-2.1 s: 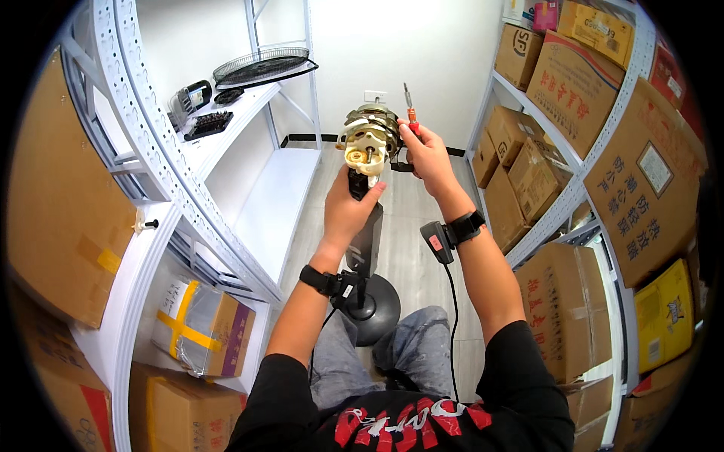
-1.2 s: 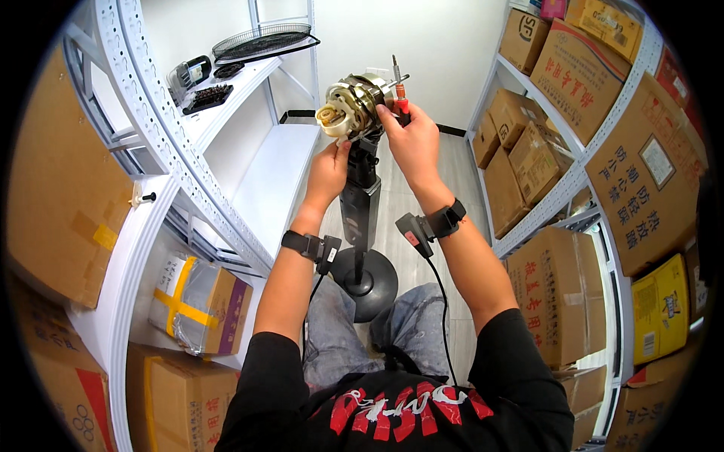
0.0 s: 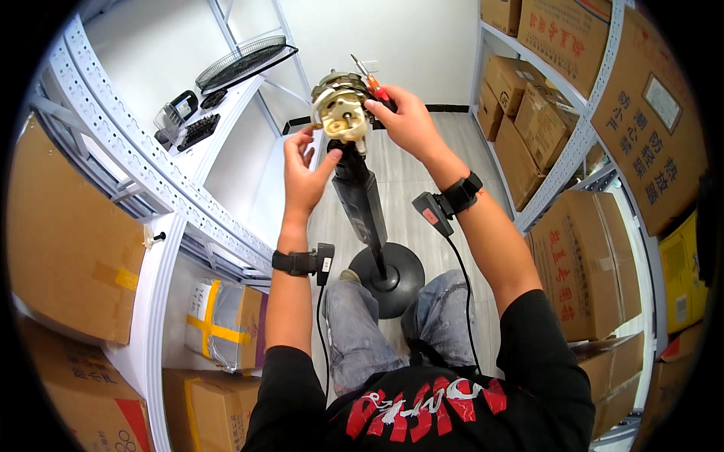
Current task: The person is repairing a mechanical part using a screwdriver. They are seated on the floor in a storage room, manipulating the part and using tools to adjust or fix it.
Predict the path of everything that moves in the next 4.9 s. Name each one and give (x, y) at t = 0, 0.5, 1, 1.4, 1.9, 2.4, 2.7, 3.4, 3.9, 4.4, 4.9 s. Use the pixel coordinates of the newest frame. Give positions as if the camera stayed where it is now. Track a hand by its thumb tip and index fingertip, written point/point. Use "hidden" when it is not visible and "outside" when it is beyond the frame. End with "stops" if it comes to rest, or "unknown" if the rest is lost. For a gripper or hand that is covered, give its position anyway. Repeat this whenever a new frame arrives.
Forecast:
red-handled screwdriver: (373, 84) (406, 111) (391, 119) (440, 91) (374, 88) (370, 73) (385, 69) (376, 75) (373, 70) (382, 49) (355, 79)
metal fan motor with cream gearbox: (343, 106) (343, 106) (348, 102) (356, 92) (349, 86) (344, 87) (348, 85) (346, 86) (341, 86) (357, 91) (335, 108)
left hand: (334, 149)/(307, 131) (343, 124)/(349, 68) (359, 104)/(330, 75) (346, 109)/(326, 83) (361, 94)/(321, 85) (362, 84)/(324, 82) (362, 83)/(326, 79) (362, 93)/(327, 93) (359, 92)/(324, 90) (344, 105)/(334, 77) (302, 101)/(327, 72)
right hand: (365, 103)/(370, 97) (375, 140)/(392, 108) (373, 140)/(390, 106) (416, 101)/(422, 97) (368, 104)/(371, 89) (363, 88)/(368, 87) (376, 87)/(375, 89) (370, 92)/(374, 80) (371, 83)/(372, 79) (376, 66)/(381, 58) (357, 88)/(367, 90)

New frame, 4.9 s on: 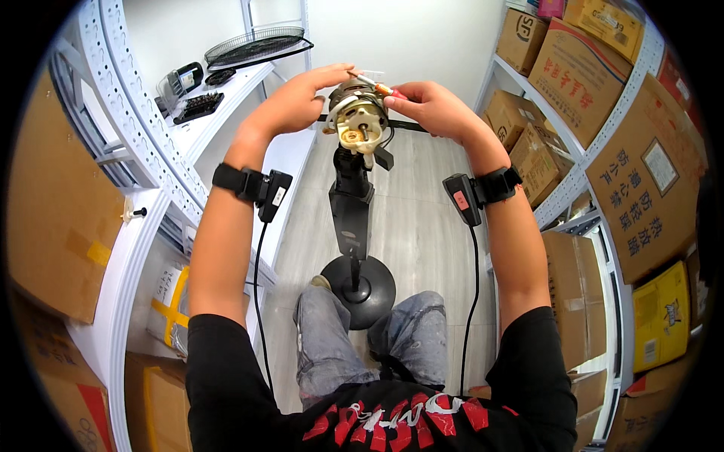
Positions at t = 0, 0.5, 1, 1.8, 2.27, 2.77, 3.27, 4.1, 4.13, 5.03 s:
red-handled screwdriver: (385, 89) (392, 84) (385, 80) (373, 86) (384, 95) (438, 150) (399, 170) (371, 179) (371, 178) (368, 185)
metal fan motor with cream gearbox: (358, 114) (365, 115) (356, 114) (352, 114) (354, 115) (344, 112) (336, 109) (328, 105) (328, 105) (342, 112)
left hand: (326, 99)/(358, 76) (343, 106)/(346, 90) (329, 114)/(342, 88) (331, 113)/(342, 84) (372, 172)/(332, 139) (346, 157)/(330, 153) (330, 152)/(325, 159) (314, 150)/(320, 157) (313, 150)/(320, 156) (357, 163)/(329, 150)
right hand: (387, 100)/(392, 103) (386, 98)/(391, 96) (365, 112)/(391, 101) (360, 110)/(395, 97) (374, 112)/(392, 96) (421, 162)/(420, 165) (386, 180)/(385, 178) (364, 190)/(362, 182) (363, 190)/(362, 182) (364, 198)/(363, 183)

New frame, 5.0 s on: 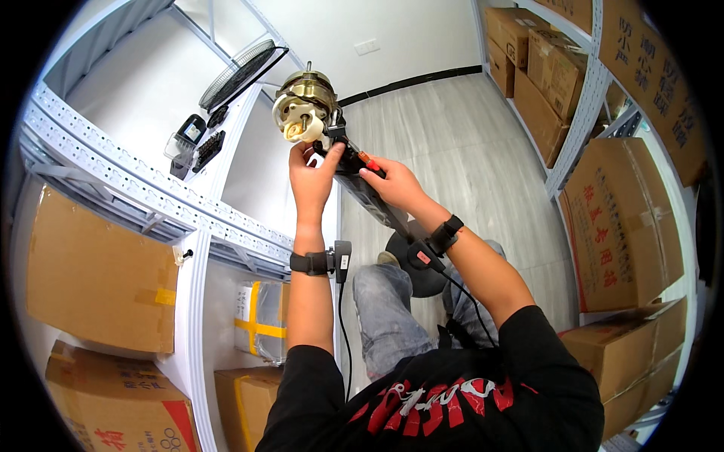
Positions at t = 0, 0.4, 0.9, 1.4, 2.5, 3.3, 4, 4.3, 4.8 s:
red-handled screwdriver: (364, 158) (387, 146) (384, 159) (385, 158) (390, 111) (400, 132) (383, 179) (365, 180) (374, 170)
metal fan motor with cream gearbox: (305, 106) (305, 106) (298, 106) (308, 107) (342, 94) (342, 112) (339, 113) (325, 120) (330, 102)
left hand: (338, 144)/(314, 143) (339, 141)/(315, 147) (313, 144)/(312, 146) (338, 146)/(313, 140) (382, 146)/(365, 134) (331, 162)/(309, 143) (323, 166)/(317, 145) (315, 178)/(306, 155) (320, 188)/(296, 165)
right hand: (363, 172)/(361, 158) (381, 161)/(381, 157) (378, 174)/(378, 171) (379, 172)/(380, 169) (374, 129)/(390, 123) (384, 154)/(390, 152) (379, 175)/(394, 182) (372, 175)/(383, 180) (374, 161)/(382, 156)

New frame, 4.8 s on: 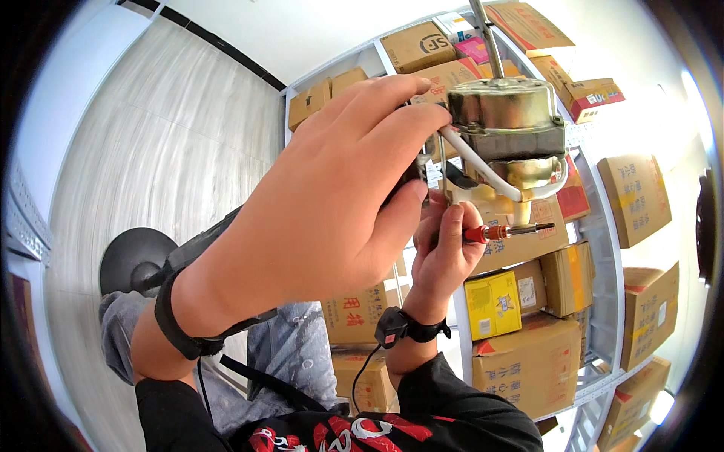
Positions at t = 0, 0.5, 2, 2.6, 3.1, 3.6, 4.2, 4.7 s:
red-handled screwdriver: (492, 233) (490, 230) (483, 228) (494, 212) (485, 197) (482, 234) (470, 240) (461, 218)
metal fan motor with cream gearbox: (507, 138) (500, 131) (510, 109) (505, 123) (501, 115) (500, 121) (501, 112) (506, 110)
left hand: (392, 177)/(442, 119) (404, 177)/(440, 145) (394, 184)/(433, 112) (398, 173)/(442, 90) (394, 179)/(437, 91) (404, 183)/(430, 71) (410, 189)/(406, 68) (406, 188)/(405, 68)
right hand: (456, 205)/(434, 193) (454, 202)/(437, 195) (439, 193)/(430, 212) (460, 187)/(440, 188) (454, 174)/(444, 166) (444, 198)/(435, 208) (430, 202)/(429, 219) (405, 198)/(426, 203)

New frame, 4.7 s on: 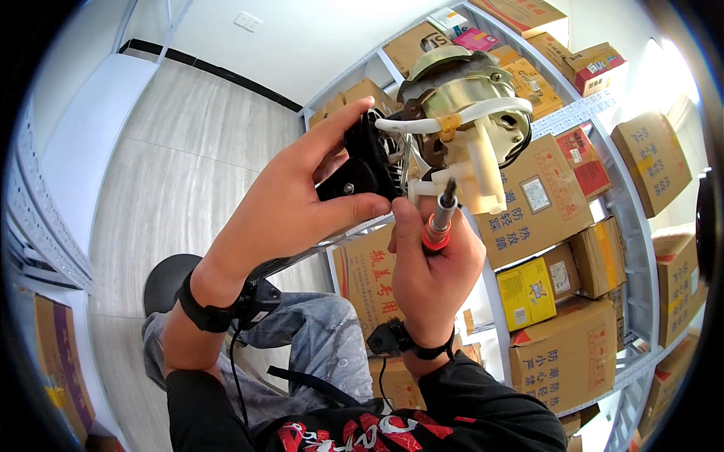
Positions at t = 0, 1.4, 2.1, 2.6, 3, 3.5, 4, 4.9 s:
red-handled screwdriver: (439, 224) (329, 205) (387, 230) (385, 216) (372, 221) (393, 209) (409, 193) (413, 199)
metal fan motor with cream gearbox: (466, 119) (392, 117) (361, 104) (399, 133) (390, 120) (425, 133) (412, 131) (415, 131)
left hand: (383, 207)/(369, 104) (347, 210)/(347, 139) (325, 207)/(312, 187) (366, 229)/(375, 211) (355, 221)/(356, 209) (400, 216)/(395, 204) (395, 230)/(401, 214) (357, 211)/(364, 185)
right hand: (387, 214)/(407, 216) (340, 220)/(362, 211) (381, 238)/(387, 215) (385, 225)/(365, 206) (372, 234)/(352, 216) (392, 220)/(376, 198) (395, 211)/(387, 193) (398, 208)/(403, 209)

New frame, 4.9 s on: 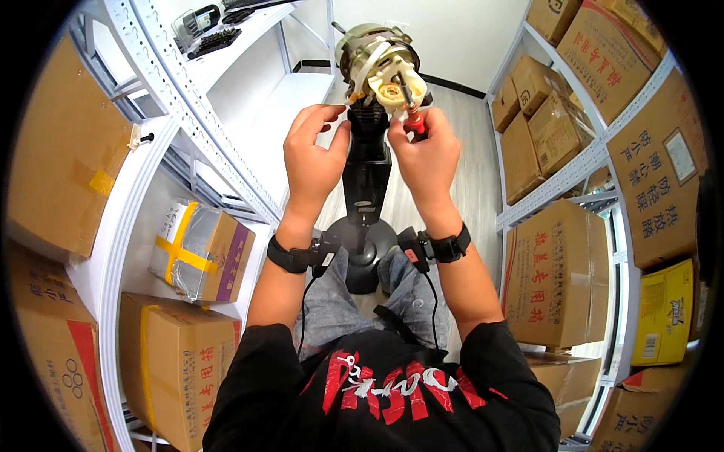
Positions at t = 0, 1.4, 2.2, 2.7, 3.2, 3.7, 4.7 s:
red-handled screwdriver: (413, 115) (425, 129) (369, 143) (357, 143) (352, 152) (388, 148) (442, 107)
metal fan motor with cream gearbox: (379, 68) (372, 67) (362, 61) (356, 63) (345, 59) (347, 63) (380, 68)
left hand: (346, 123)/(342, 107) (328, 99)/(322, 52) (395, 59)/(327, 42) (391, 62)/(327, 30) (353, 68)/(347, 19) (370, 65)/(343, 28) (379, 74)/(363, 30)
right hand: (392, 122)/(408, 125) (390, 134)/(390, 122) (358, 149)/(356, 143) (357, 153)/(353, 136) (351, 161)/(346, 131) (371, 149)/(373, 127) (412, 119)/(407, 106)

